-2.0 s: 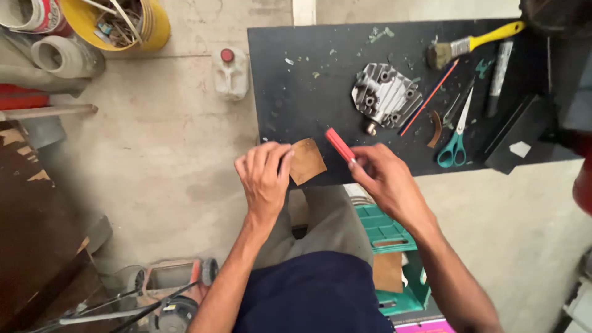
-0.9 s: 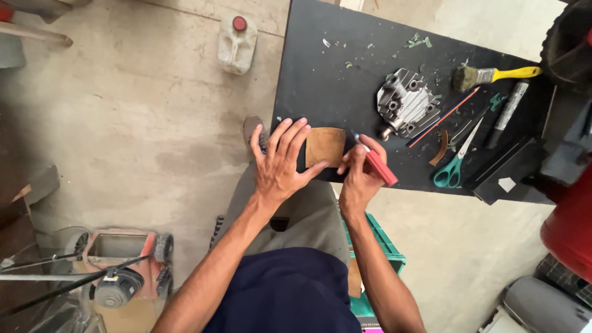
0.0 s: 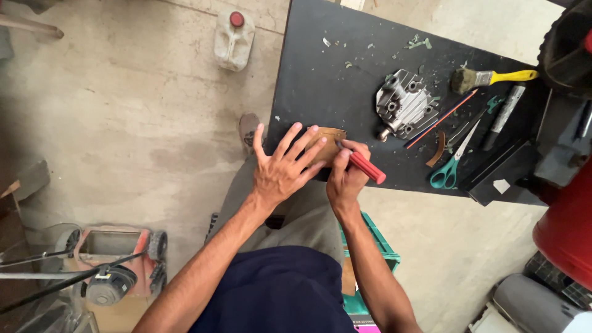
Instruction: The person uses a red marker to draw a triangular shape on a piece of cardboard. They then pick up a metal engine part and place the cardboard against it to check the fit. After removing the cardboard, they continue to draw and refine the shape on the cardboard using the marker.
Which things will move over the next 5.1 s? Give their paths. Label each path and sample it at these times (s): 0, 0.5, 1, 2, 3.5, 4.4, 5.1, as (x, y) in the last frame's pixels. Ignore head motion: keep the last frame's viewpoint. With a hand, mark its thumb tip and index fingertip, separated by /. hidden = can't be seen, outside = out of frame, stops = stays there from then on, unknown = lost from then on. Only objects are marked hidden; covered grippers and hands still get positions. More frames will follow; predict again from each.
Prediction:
brown square cardboard piece: (327, 145) (325, 143) (324, 143) (324, 145) (329, 148) (294, 117) (290, 120)
red marker-like tool: (364, 164) (361, 160) (358, 161) (358, 165) (403, 186) (395, 206) (322, 202)
left hand: (325, 160)/(327, 139) (323, 157)/(327, 137) (322, 156)/(327, 137) (322, 156)/(326, 137) (329, 162)/(332, 138) (275, 120)/(269, 117) (269, 119)/(262, 117)
right hand: (348, 149)/(347, 141) (342, 144)/(344, 141) (342, 143)/(343, 142) (342, 147)/(343, 148) (384, 164)/(382, 161) (383, 185)/(381, 176) (315, 185)/(316, 172)

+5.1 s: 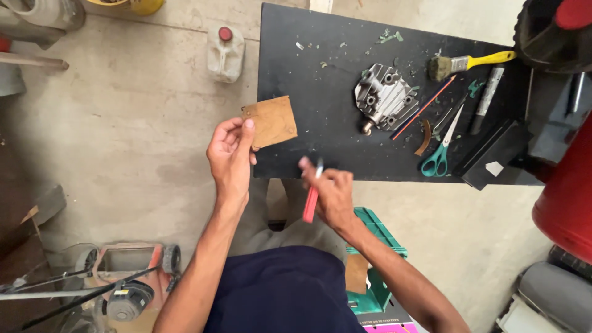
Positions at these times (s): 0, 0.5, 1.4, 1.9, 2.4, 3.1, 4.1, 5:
brown square cardboard piece: (271, 122) (307, 132) (297, 130) stops
red marker-like tool: (312, 198) (359, 173) (340, 143) (336, 139) (336, 139) (336, 141) (338, 146) (336, 148)
left hand: (250, 123)/(245, 122) (290, 130)/(284, 126) (291, 134)/(299, 110) (291, 134)/(292, 111) stops
right hand: (304, 182)/(302, 169) (339, 160)/(338, 143) (317, 130)/(321, 128) (315, 127)/(320, 129) (314, 127)/(319, 130) (314, 129)/(319, 133) (317, 131)/(322, 137) (316, 133)/(322, 141)

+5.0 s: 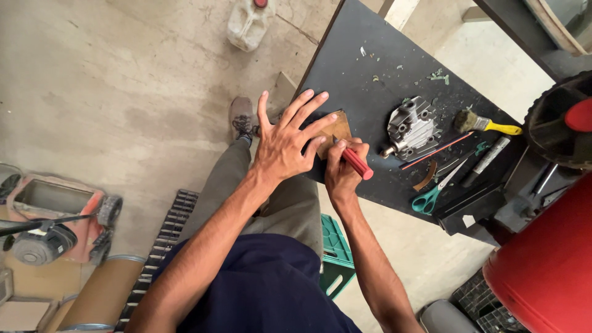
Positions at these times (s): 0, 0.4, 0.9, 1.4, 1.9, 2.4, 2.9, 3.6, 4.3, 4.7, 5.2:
brown square cardboard piece: (331, 133) (331, 134) (333, 133) (338, 135) (358, 161) (538, 325) outside (502, 317) (402, 246) (437, 241) (499, 261)
red marker-like tool: (354, 161) (354, 162) (355, 161) (360, 154) (366, 149) stops
finned metal engine part: (413, 128) (413, 128) (413, 128) (413, 128) (413, 128) (413, 128) (413, 128) (413, 128) (413, 128) (409, 141) (444, 143)
left hand: (324, 135)/(339, 115) (324, 135)/(339, 115) (323, 135)/(339, 114) (328, 141)/(339, 109) (356, 156)/(339, 131) (528, 330)/(498, 270) outside (523, 313)/(563, 270) (415, 231)/(403, 231) (383, 147)/(452, 150) (458, 180)/(476, 146)
right hand: (342, 141)/(344, 150) (341, 141)/(343, 150) (342, 141)/(344, 149) (362, 172)/(373, 183) (393, 185)/(415, 167) outside/(582, 317) outside (506, 308)/(509, 276) (412, 255)/(407, 231) (448, 251)/(436, 236) (512, 271)/(496, 251)

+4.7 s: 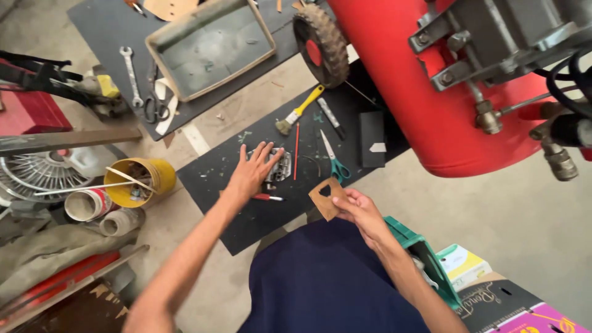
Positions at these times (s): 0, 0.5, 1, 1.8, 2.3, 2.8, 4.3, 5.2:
brown square cardboard piece: (328, 199) (340, 180) (269, 203) (219, 272) (218, 276) (238, 259) (225, 257) (222, 248)
finned metal engine part: (275, 166) (265, 160) (235, 219) (235, 252) (240, 250) (250, 241) (236, 242) (228, 234)
left hand: (255, 190)/(282, 150) (272, 175)/(269, 147) (188, 224)/(222, 195) (178, 225)/(243, 231) (198, 239)/(234, 225) (240, 256)/(239, 219) (206, 261)/(204, 244) (196, 257)/(188, 242)
right hand: (333, 199)/(333, 193) (343, 180)/(343, 172) (280, 204)/(281, 190) (219, 252)/(217, 238) (217, 254)/(214, 248) (230, 254)/(247, 197) (233, 257)/(238, 220) (219, 253)/(226, 219)

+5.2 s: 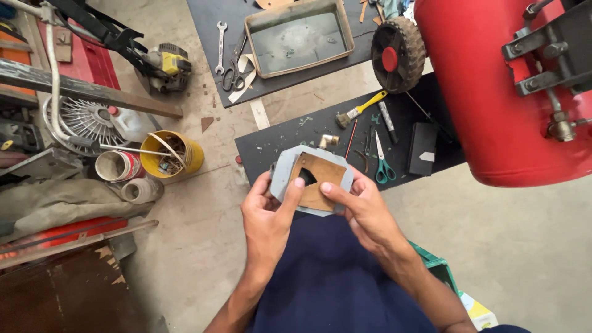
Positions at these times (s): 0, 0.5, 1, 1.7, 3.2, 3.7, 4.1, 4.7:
brown square cardboard piece: (317, 182) (318, 211) (315, 197) hidden (329, 202) (322, 204) (314, 205) (299, 197)
finned metal engine part: (312, 180) (312, 201) (314, 192) (325, 197) (329, 201) (322, 203) (315, 197) (305, 187)
left hand: (301, 181)/(289, 171) (310, 200)/(303, 178) (296, 194)/(289, 169) (312, 218)/(298, 193) (311, 190)/(311, 168) (303, 191)/(304, 169) (305, 194)/(284, 172) (293, 192)/(286, 191)
right hand: (316, 185)/(318, 163) (320, 191)/(321, 167) (332, 174)/(336, 157) (350, 197)/(347, 171) (339, 173)/(347, 171) (335, 177)/(340, 175) (325, 188)/(339, 177) (305, 196)/(324, 184)

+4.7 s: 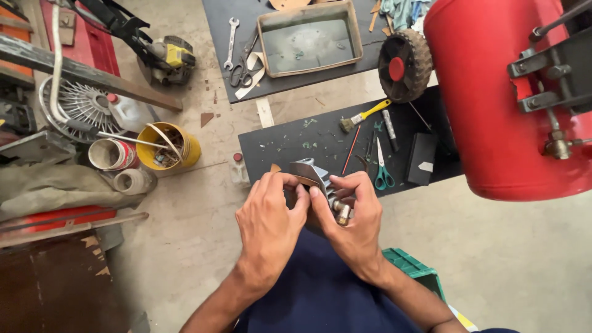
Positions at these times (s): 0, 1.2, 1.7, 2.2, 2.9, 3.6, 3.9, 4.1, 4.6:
brown square cardboard piece: (308, 195) (256, 224) (313, 198) (329, 180) (309, 194) (308, 192) (311, 193) (311, 191) (315, 189)
finned metal engine part: (314, 185) (257, 222) (314, 195) (328, 175) (306, 183) (306, 180) (308, 180) (309, 180) (313, 177)
left hand: (301, 190)/(295, 188) (186, 189)/(188, 188) (306, 184)/(296, 162) (322, 166)/(308, 144) (304, 189)/(294, 167) (301, 190)/(291, 166) (302, 191)/(293, 169) (304, 191)/(295, 170) (307, 189)/(298, 168)
right hand: (315, 193)/(334, 183) (271, 201)/(282, 195) (327, 174)/(332, 167) (341, 156)/(345, 144) (314, 184)/(311, 165) (314, 187)/(319, 165) (316, 187)/(319, 166) (318, 188)/(322, 166) (320, 184)/(321, 167)

